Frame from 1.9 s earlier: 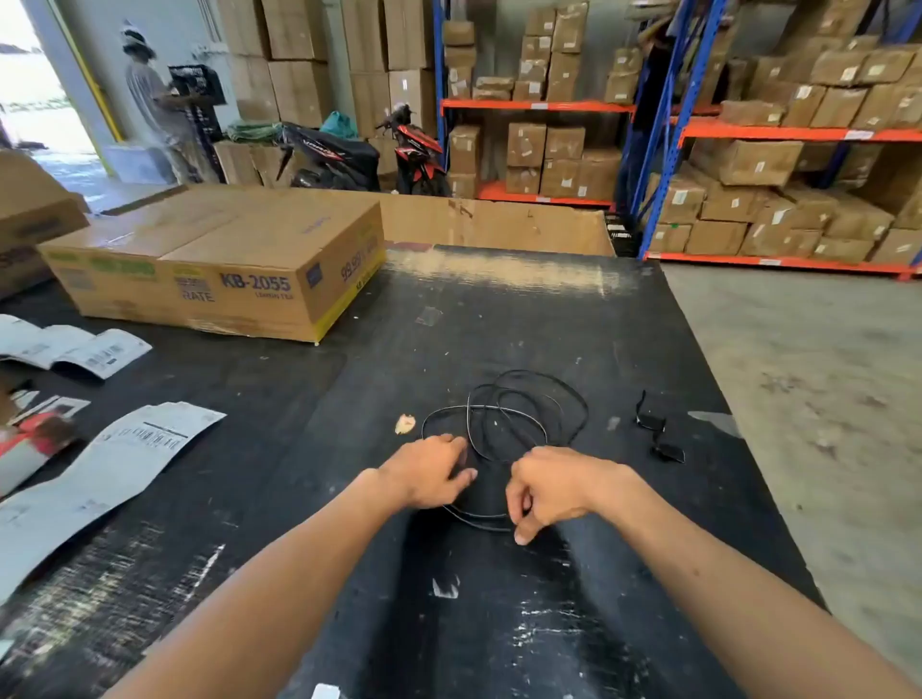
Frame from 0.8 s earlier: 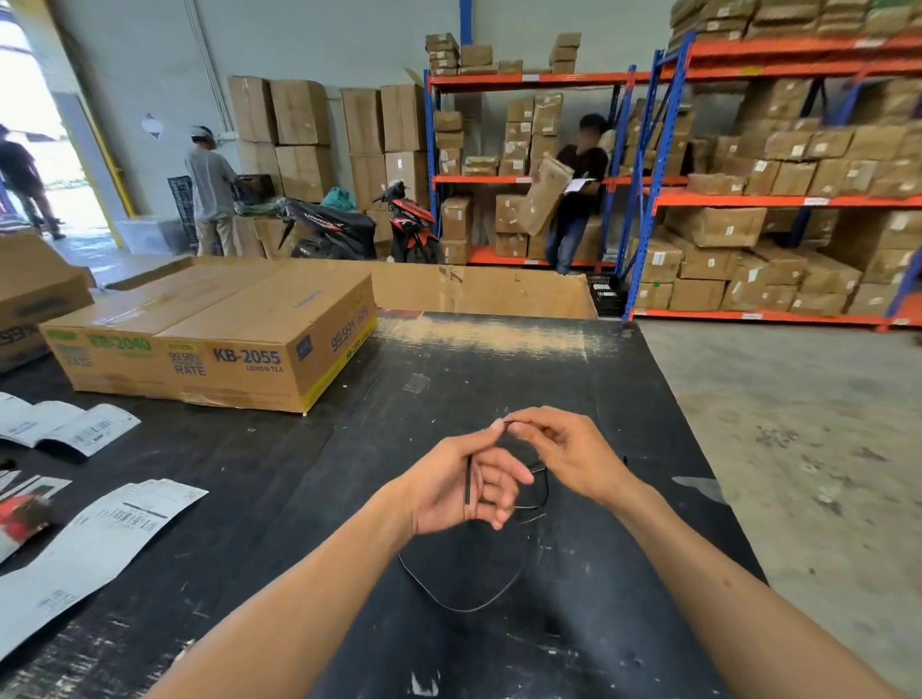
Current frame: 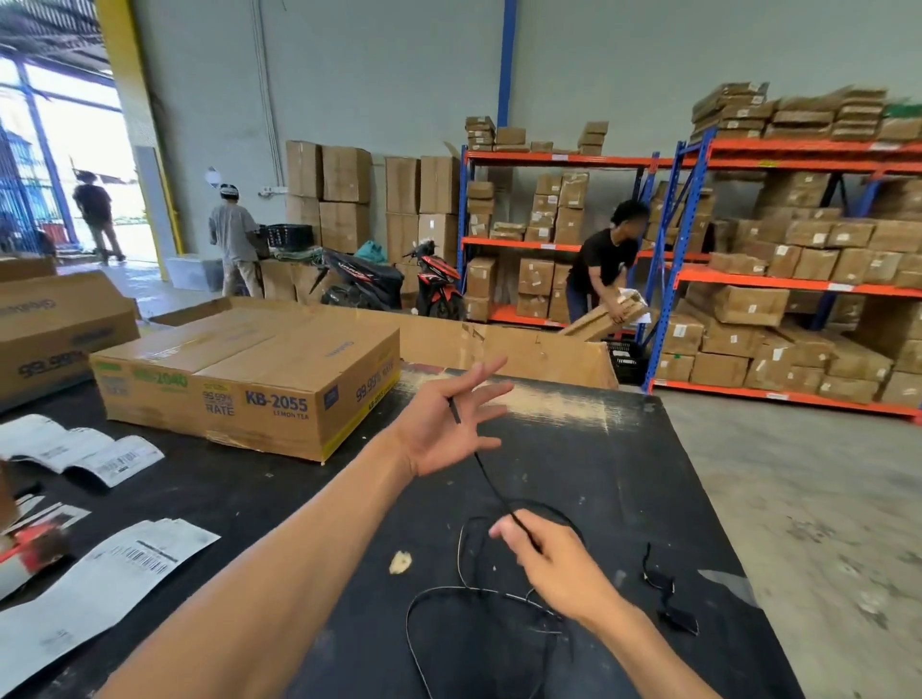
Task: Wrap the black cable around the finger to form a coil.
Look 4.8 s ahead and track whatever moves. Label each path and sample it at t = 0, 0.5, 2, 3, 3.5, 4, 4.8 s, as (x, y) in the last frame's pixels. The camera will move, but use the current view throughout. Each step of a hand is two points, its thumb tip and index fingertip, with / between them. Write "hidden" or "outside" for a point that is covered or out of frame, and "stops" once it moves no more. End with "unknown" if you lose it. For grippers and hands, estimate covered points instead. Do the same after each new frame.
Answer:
black cable: (490, 584) (510, 543) (518, 542) (533, 556) (518, 531) (508, 540) (513, 518)
left hand: (488, 369)/(512, 360) (465, 405)/(487, 398) (513, 427)/(554, 426) (493, 409)/(524, 411) (492, 343)/(537, 339) (404, 323)/(430, 319) (497, 333)/(544, 328)
right hand: (506, 519)/(493, 535) (554, 413)/(548, 429) (513, 382)/(520, 375) (545, 405)/(544, 413) (511, 420)/(495, 433) (519, 451)/(507, 481) (510, 430)/(498, 448)

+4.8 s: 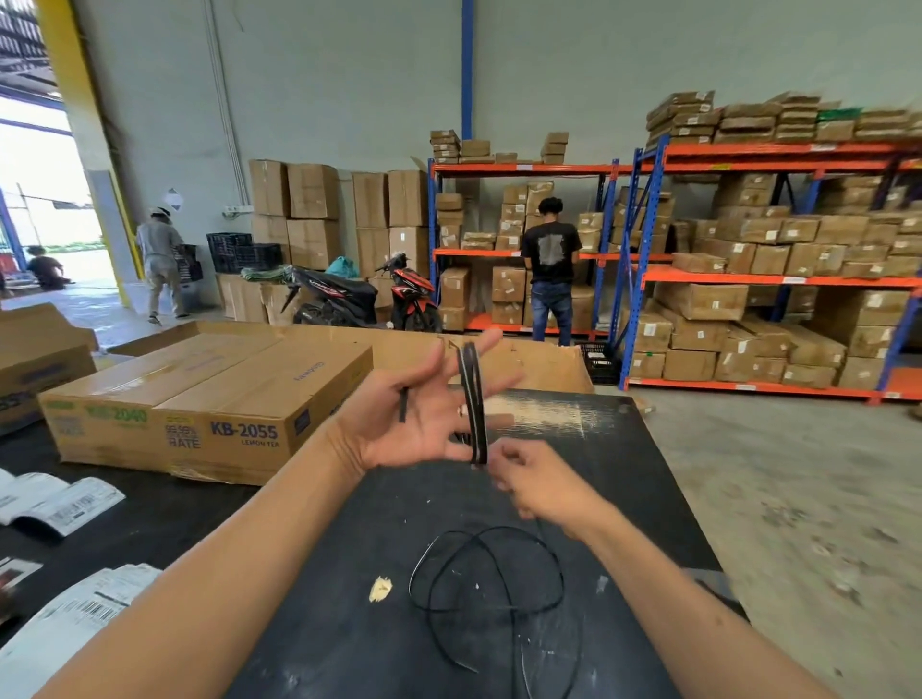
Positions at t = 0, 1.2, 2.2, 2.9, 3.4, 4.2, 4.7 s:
black cable: (487, 540) (504, 492) (482, 481) (428, 388) (454, 464) (428, 388) (458, 485)
left hand: (458, 354)/(506, 346) (489, 411)/(541, 406) (483, 441)/(520, 443) (414, 330)/(449, 322) (461, 426)/(492, 430) (417, 344)/(449, 335) (468, 454)/(499, 460)
right hand: (482, 448)/(470, 468) (494, 387)/(492, 405) (513, 333)/(510, 364) (470, 491)/(458, 520) (499, 357)/(499, 383) (468, 461)/(453, 484) (479, 379)/(490, 400)

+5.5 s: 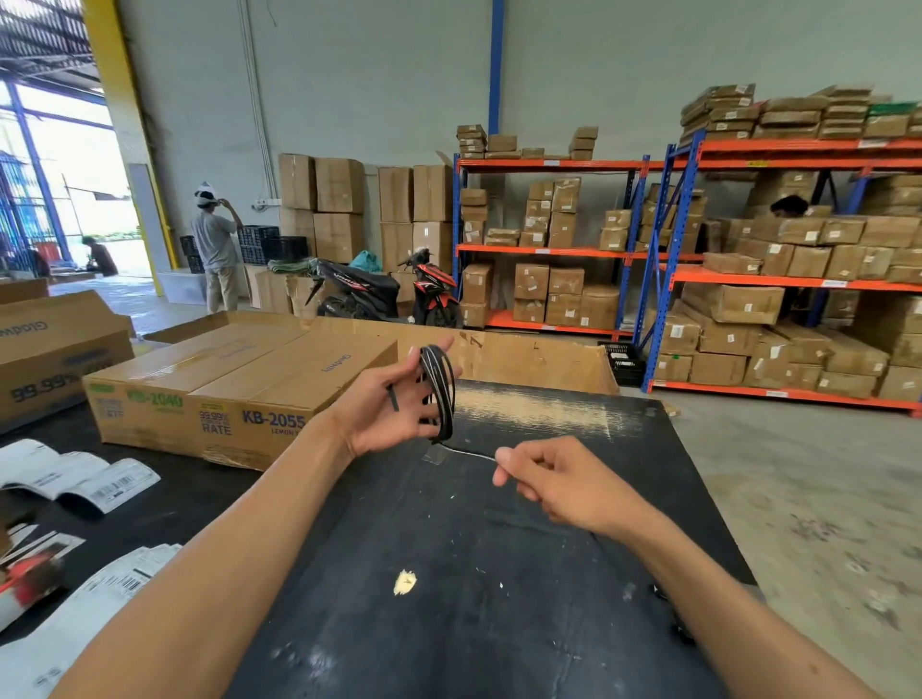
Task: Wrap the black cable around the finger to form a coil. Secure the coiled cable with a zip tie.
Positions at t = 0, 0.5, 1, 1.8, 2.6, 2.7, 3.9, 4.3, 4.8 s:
black cable: (439, 393) (502, 499) (487, 394) (494, 460) (510, 503) (518, 512) (498, 489) (503, 493) (500, 498)
left hand: (431, 353)/(464, 345) (513, 456)/(552, 464) (475, 348)/(517, 337) (493, 409)/(527, 431) (521, 445)/(487, 502) (533, 454)/(491, 509) (491, 424)/(481, 463) (497, 422)/(494, 470) (493, 417)/(500, 470)
right hand: (498, 445)/(496, 484) (513, 387)/(527, 405) (518, 453)/(510, 475) (510, 443)/(505, 436) (532, 415)/(510, 415) (523, 423)/(497, 424) (512, 429)/(500, 428) (521, 427)/(510, 430) (514, 439)/(503, 457)

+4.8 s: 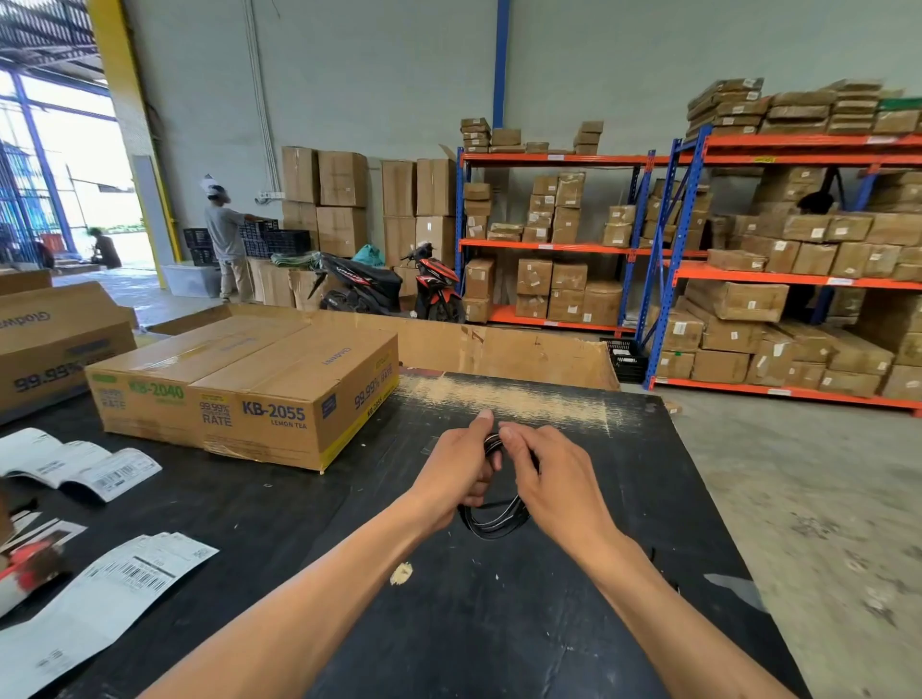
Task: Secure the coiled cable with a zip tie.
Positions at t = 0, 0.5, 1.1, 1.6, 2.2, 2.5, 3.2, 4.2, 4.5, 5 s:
black cable: (494, 490) (506, 495) (520, 505) (527, 510) (546, 515) (555, 529) (543, 565) (575, 522) (564, 506) (566, 529)
black strap tie: (661, 581) (661, 581) (661, 581) hidden hidden hidden (654, 575) (560, 469) (552, 455) (566, 472)
left hand: (489, 410)/(495, 462) (507, 418)/(522, 445) (515, 437)/(519, 453) (522, 461)/(528, 469) (526, 477)/(536, 475) (532, 491)/(542, 489) (519, 529)/(529, 526) (559, 487)/(564, 477) (548, 477)/(556, 468) (553, 490)/(566, 482)
right hand: (509, 431)/(499, 449) (525, 433)/(508, 424) (530, 427)/(523, 427) (541, 447)/(535, 455) (557, 459)/(551, 466) (574, 477)/(558, 486) (674, 595)/(667, 586) (578, 496)/(582, 492) (571, 490)/(574, 477) (579, 493)/(575, 481)

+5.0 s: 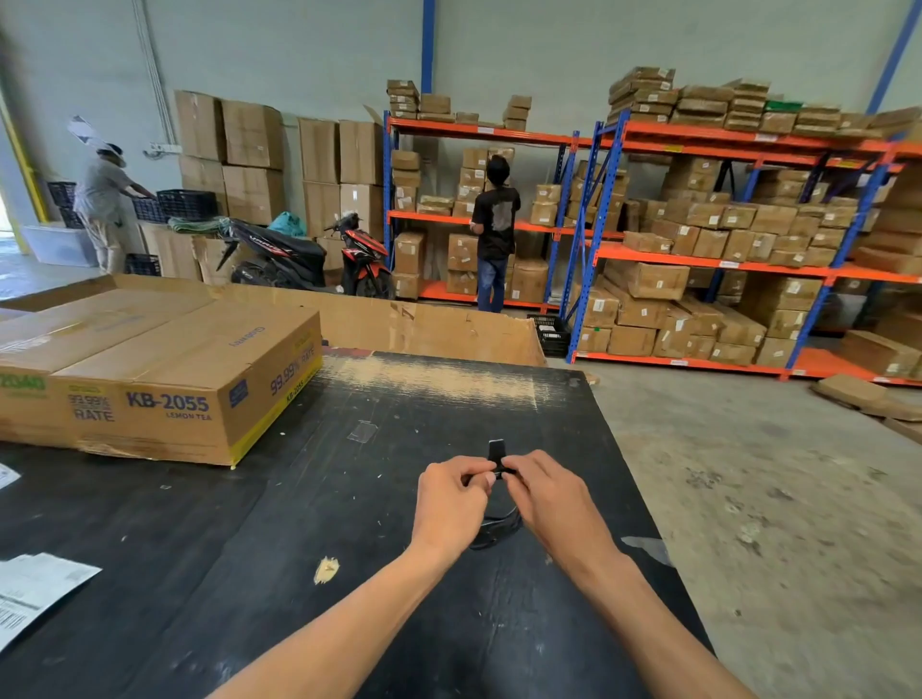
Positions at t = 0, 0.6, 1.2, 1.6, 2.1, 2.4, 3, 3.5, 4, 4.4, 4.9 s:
black cable: (497, 512) (492, 506) (495, 493) (473, 480) (500, 495) (493, 496) (489, 522) (483, 528) (492, 496) (519, 492) (507, 493)
black strap tie: (497, 457) (498, 471) (512, 446) (481, 451) (494, 538) (493, 547) (482, 566) (483, 561) (504, 530) (534, 535) (532, 537)
black strap tie: (594, 563) (594, 563) (594, 563) (594, 563) (594, 563) (588, 552) (581, 539) (578, 533) (524, 479) (532, 444) (525, 449)
left hand: (484, 473)/(497, 465) (488, 472)/(499, 467) (468, 455)/(481, 454) (445, 462)/(450, 456) (479, 474)/(488, 440) (473, 457)/(484, 445) (468, 486)/(477, 480) (464, 498)/(470, 492) (472, 467)/(473, 461) (503, 471)/(503, 456) (489, 475)/(492, 455)
right hand: (510, 476)/(505, 463) (506, 463)/(503, 458) (515, 457)/(511, 437) (468, 509)/(471, 483) (501, 460)/(504, 453) (506, 471)/(499, 443) (511, 479)/(508, 484) (588, 538)/(571, 535) (521, 495)/(528, 514) (514, 477)/(512, 476) (513, 477)/(508, 478)

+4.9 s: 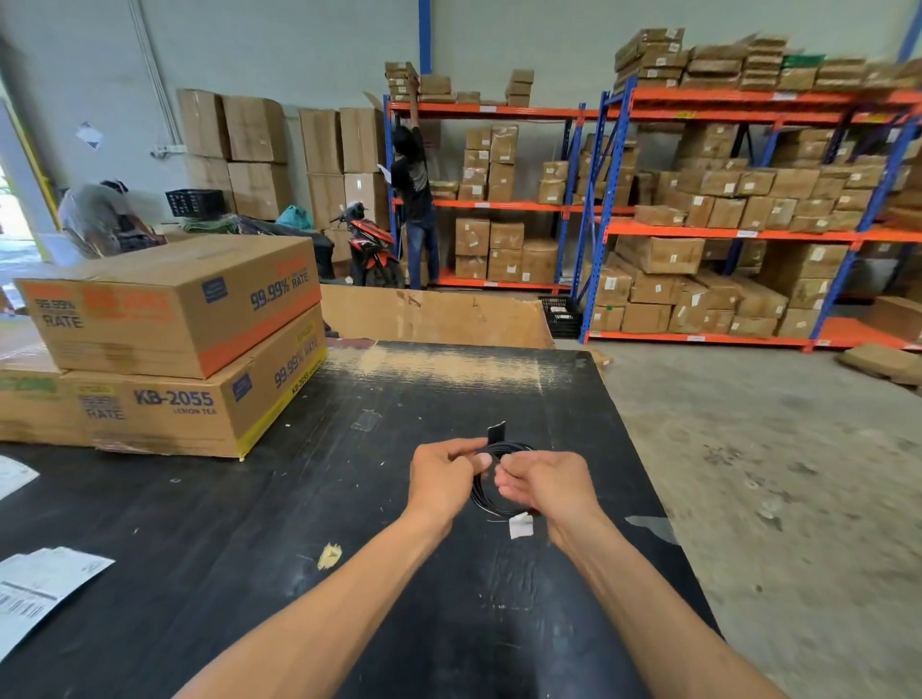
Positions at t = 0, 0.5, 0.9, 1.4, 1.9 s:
black cable: (501, 480) (498, 503) (504, 510) (513, 488) (543, 526)
black strap tie: (520, 525) (506, 550) (480, 553) (475, 498) (504, 514)
black strap tie: (497, 437) (501, 455) (502, 463) (548, 458) (583, 526)
left hand: (483, 462)/(486, 442) (482, 468)/(492, 454) (487, 469)/(500, 457) (508, 513)/(499, 493) (520, 527)/(509, 522)
right hand: (506, 464)/(501, 464) (509, 464)/(505, 454) (513, 460)/(510, 454) (555, 464)/(538, 459) (589, 525)/(579, 531)

